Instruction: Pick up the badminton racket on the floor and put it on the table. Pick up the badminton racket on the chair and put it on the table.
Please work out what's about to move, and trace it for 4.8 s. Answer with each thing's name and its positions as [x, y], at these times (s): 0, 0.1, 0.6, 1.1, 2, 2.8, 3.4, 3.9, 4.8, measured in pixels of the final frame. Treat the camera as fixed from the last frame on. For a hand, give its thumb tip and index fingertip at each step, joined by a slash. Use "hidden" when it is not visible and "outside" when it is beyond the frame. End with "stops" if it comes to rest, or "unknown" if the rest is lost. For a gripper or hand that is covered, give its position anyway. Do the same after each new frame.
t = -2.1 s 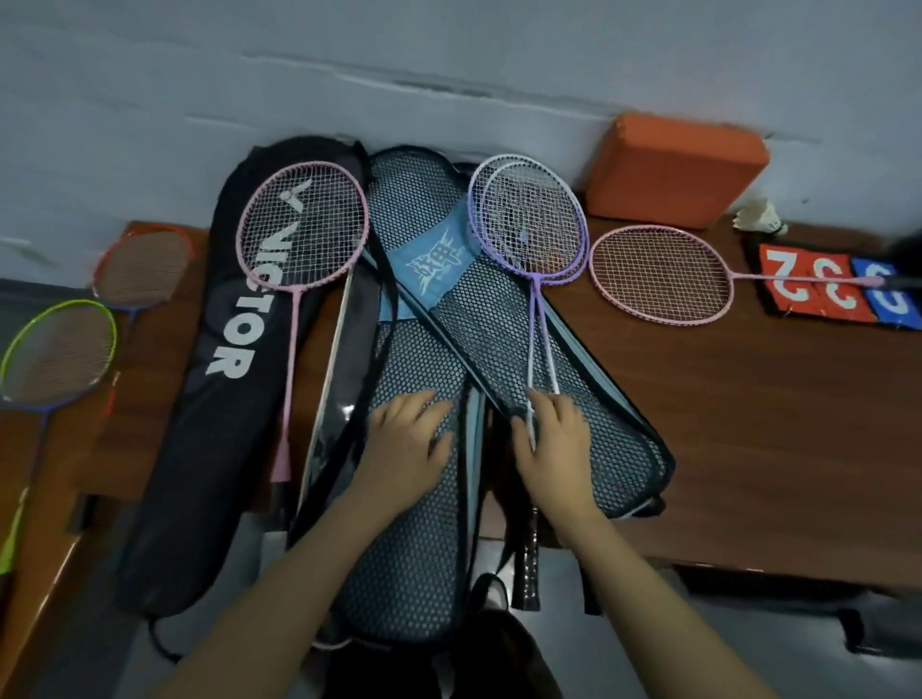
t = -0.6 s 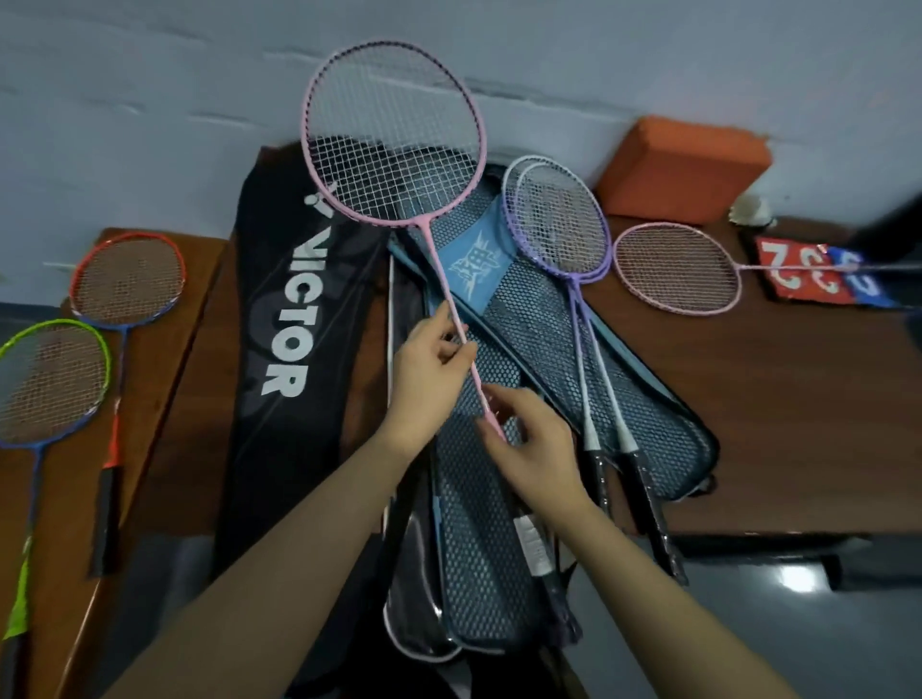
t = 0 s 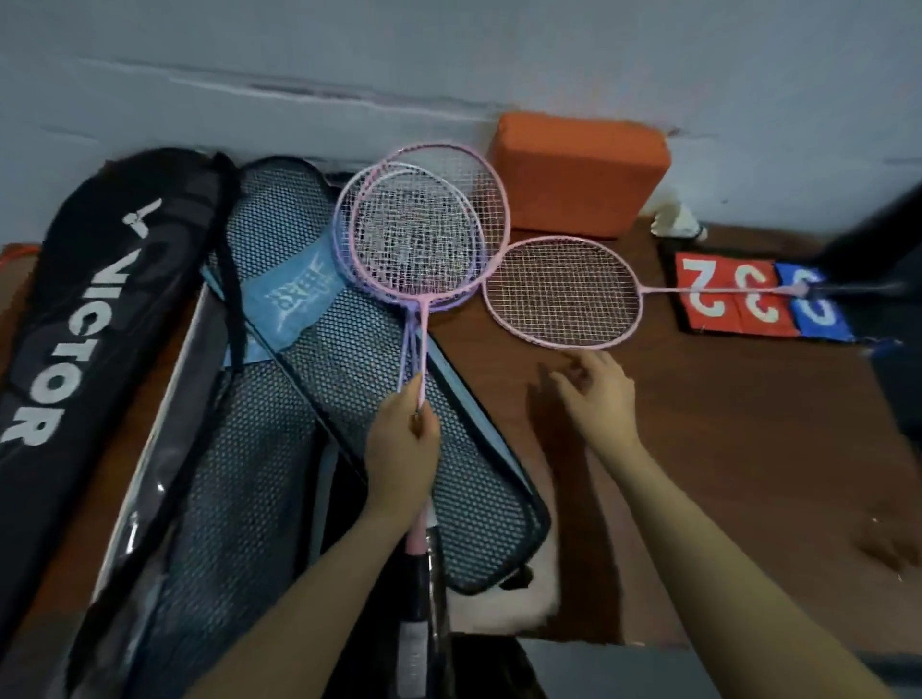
pink badminton racket: [691, 290] [691, 290] [690, 299] [698, 344] [718, 406] [479, 379] [448, 386] [439, 398] [439, 398]
left hand: [425, 400]/[416, 367] [436, 404]/[426, 374] [499, 394]/[490, 366] [529, 354]/[502, 335] [577, 354]/[547, 310] [407, 314]/[391, 280] [386, 300]/[380, 267] [474, 513]/[472, 465] outside
right hand: [556, 373]/[565, 353] [571, 368]/[583, 345] [575, 365]/[586, 358] [551, 375]/[563, 374] [678, 381]/[664, 351] [448, 309]/[447, 288] [443, 321]/[451, 296] [617, 534]/[603, 505] outside

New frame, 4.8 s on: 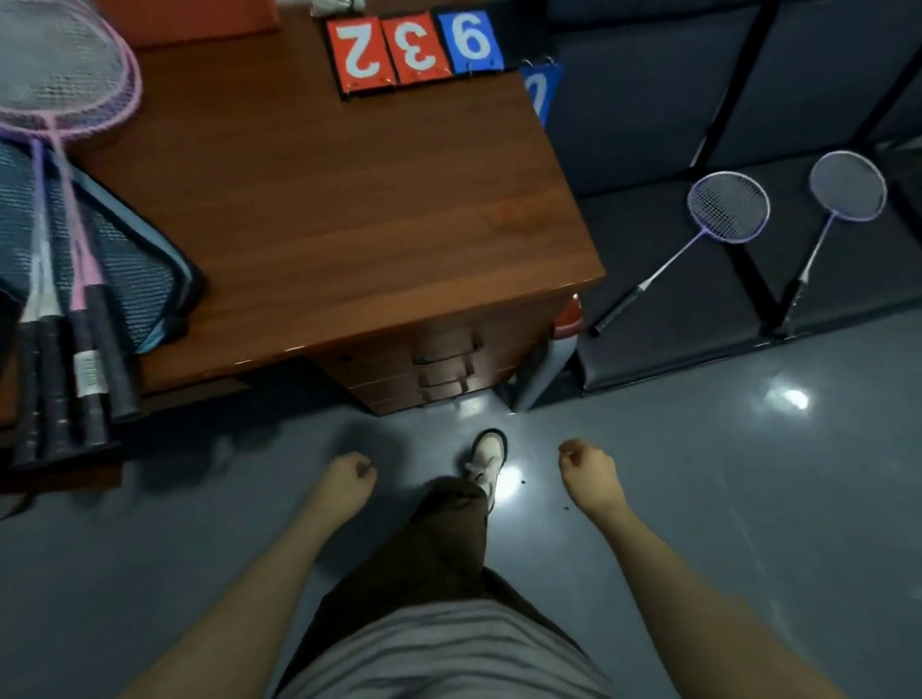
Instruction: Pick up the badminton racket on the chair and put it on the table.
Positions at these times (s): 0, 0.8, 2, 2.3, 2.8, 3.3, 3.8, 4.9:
purple and white badminton racket: [680, 254] [680, 254] [742, 227] [763, 191] [728, 80] [492, 124] outside [29, 178]
purple and white badminton racket: [821, 239] [821, 239] [830, 220] [860, 186] [886, 69] [624, 96] [132, 121] outside
left hand: [370, 473]/[368, 469] [676, 296]/[665, 289] [725, 265]/[728, 245] [743, 232]/[747, 211] [685, 173]/[695, 135] [483, 294]/[470, 241] outside [20, 246]/outside
right hand: [569, 457]/[561, 450] [776, 294]/[765, 288] [784, 277]/[806, 261] [801, 257]/[825, 239] [765, 221]/[821, 179] [596, 304]/[621, 236] [258, 364]/[252, 286] [97, 288]/[61, 220]

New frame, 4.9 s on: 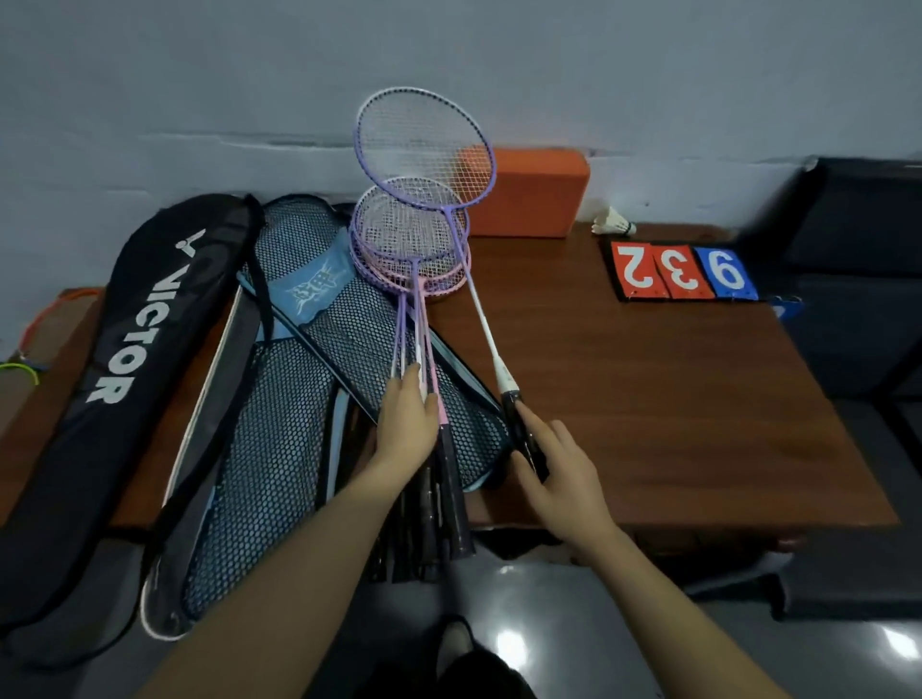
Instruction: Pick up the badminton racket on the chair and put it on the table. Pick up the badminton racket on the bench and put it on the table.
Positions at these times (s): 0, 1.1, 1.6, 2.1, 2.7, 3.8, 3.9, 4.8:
purple and white badminton racket: [418, 329] [430, 346] stops
purple and white badminton racket: [473, 285] [430, 340] [442, 352] stops
orange and blue badminton racket: hidden hidden [38, 411] [38, 411] [38, 411] outside outside [2, 227]
left hand: [430, 390]/[414, 361] [387, 457]/[379, 422] outside outside outside outside outside outside
right hand: [515, 451]/[517, 396] [451, 450]/[461, 410] [105, 590]/[119, 558] outside outside outside outside outside

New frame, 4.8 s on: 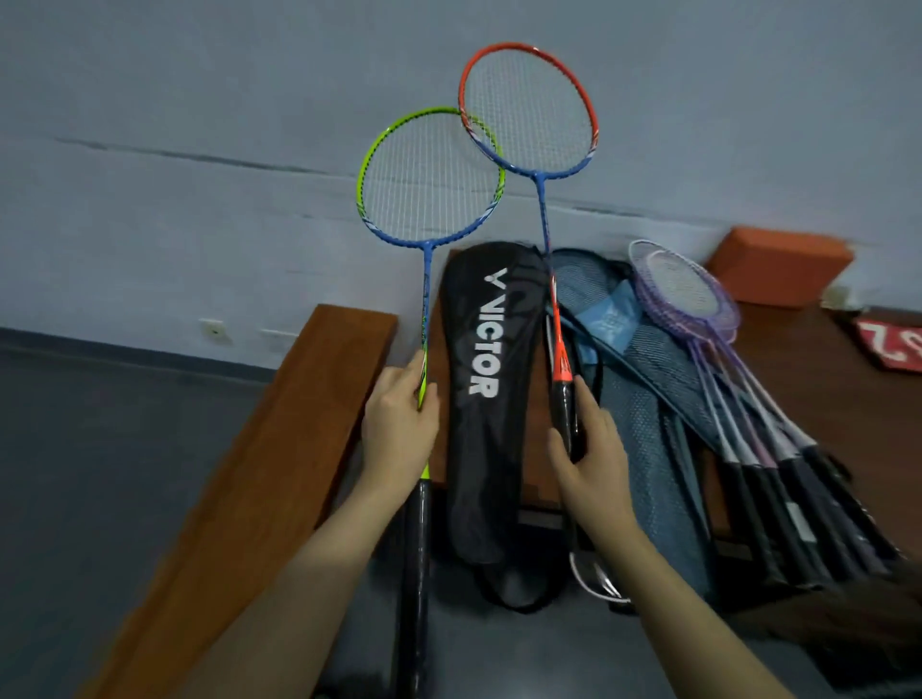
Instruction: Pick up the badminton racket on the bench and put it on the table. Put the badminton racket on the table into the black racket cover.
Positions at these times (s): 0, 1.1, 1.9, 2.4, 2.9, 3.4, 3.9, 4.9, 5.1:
green and blue badminton racket: [425, 320] [733, 350] [756, 376] stops
orange and blue badminton racket: [547, 252] [798, 294] [772, 360] [762, 363] stops
black Victor racket cover: [486, 386] [486, 386] [486, 386] [486, 386] [486, 386] [486, 386] [481, 378] [541, 348] [565, 338]
left hand: [431, 385]/[424, 346] [764, 372]/[754, 359] [800, 448]/[767, 428] [804, 453]/[762, 425] [636, 409]/[616, 395] [533, 431]/[504, 405] [501, 397]/[499, 378] [521, 333]/[515, 306] [556, 319]/[552, 294]
right hand: [552, 431]/[577, 374] [875, 423]/[882, 383] [859, 470]/[848, 429] [850, 461]/[836, 435] [707, 400]/[694, 396] [541, 402]/[534, 382] [525, 391]/[530, 364] [570, 340]/[563, 320] [599, 337]/[598, 321]

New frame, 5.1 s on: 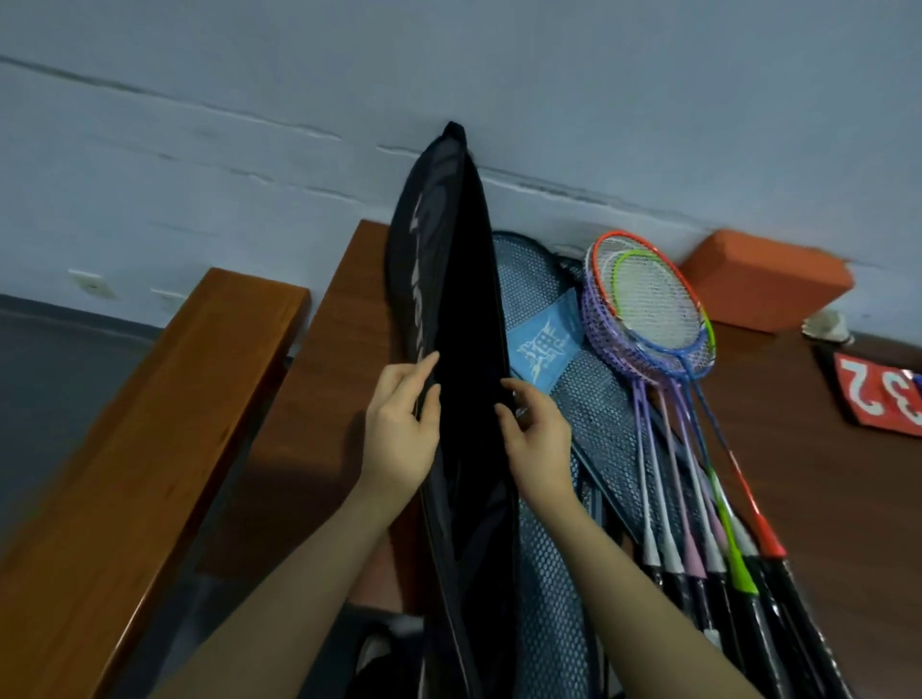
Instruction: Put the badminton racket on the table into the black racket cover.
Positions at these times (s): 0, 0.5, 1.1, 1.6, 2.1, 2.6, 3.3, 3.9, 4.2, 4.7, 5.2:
green and blue badminton racket: [706, 447] [706, 447] [706, 447] [704, 446] [706, 442] [722, 457] [724, 520] [614, 460] [567, 434] [557, 446] [569, 467]
orange and blue badminton racket: [717, 429] [717, 429] [714, 432] [699, 426] [700, 426] [716, 439] [714, 506] [608, 440] [564, 420] [560, 446] [568, 476]
black Victor racket cover: [458, 396] [558, 438] [579, 451] [564, 447] [556, 442] [554, 441] [582, 443] [574, 466] [541, 449] [518, 448] [518, 463]
left hand: [433, 386]/[432, 348] [584, 416]/[580, 389] [612, 430]/[611, 408] [600, 429]/[598, 407] [582, 416]/[580, 396] [577, 409]/[573, 388] [627, 407]/[620, 382] [592, 449]/[593, 424] [555, 437]/[557, 412] [552, 450]/[551, 430] [586, 595]/[544, 536]
right hand: [501, 404]/[503, 379] [617, 435]/[610, 408] [728, 463]/[727, 443] [700, 447]/[707, 426] [700, 444]/[702, 410] [722, 457]/[723, 426] [728, 538]/[721, 502] [629, 482]/[614, 440] [576, 432]/[564, 413] [582, 493]/[576, 459] [607, 578]/[601, 554]

